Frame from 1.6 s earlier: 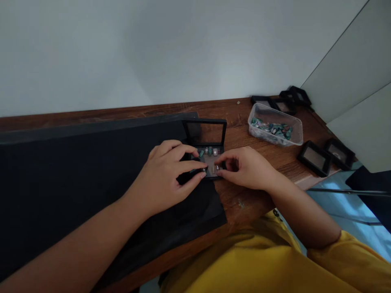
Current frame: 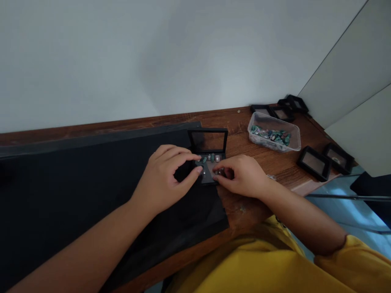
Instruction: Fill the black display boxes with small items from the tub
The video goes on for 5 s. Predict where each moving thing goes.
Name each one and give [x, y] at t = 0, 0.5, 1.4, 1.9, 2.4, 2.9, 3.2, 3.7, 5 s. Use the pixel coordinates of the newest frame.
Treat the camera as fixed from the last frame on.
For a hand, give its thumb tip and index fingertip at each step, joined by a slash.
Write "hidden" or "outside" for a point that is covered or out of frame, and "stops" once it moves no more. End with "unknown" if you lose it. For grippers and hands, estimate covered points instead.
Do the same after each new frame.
green artificial nail: hidden hidden hidden [221, 166] [208, 180] [210, 183] [212, 184] [211, 188] [208, 184]
left hand: [199, 165]/[201, 159] [195, 161]/[197, 159] [194, 159]/[195, 155] [209, 175]/[208, 162] [215, 182]/[211, 174] [216, 185]/[212, 175] [216, 187]/[212, 178] [218, 191]/[213, 182] [216, 188]/[212, 180]
right hand: [215, 177]/[213, 174] [234, 163]/[232, 159] [243, 162]/[241, 162] [218, 166]/[220, 170] [205, 184]/[213, 186] [208, 185]/[217, 190] [209, 186]/[218, 190] [208, 198]/[216, 190] [216, 183]/[217, 177]

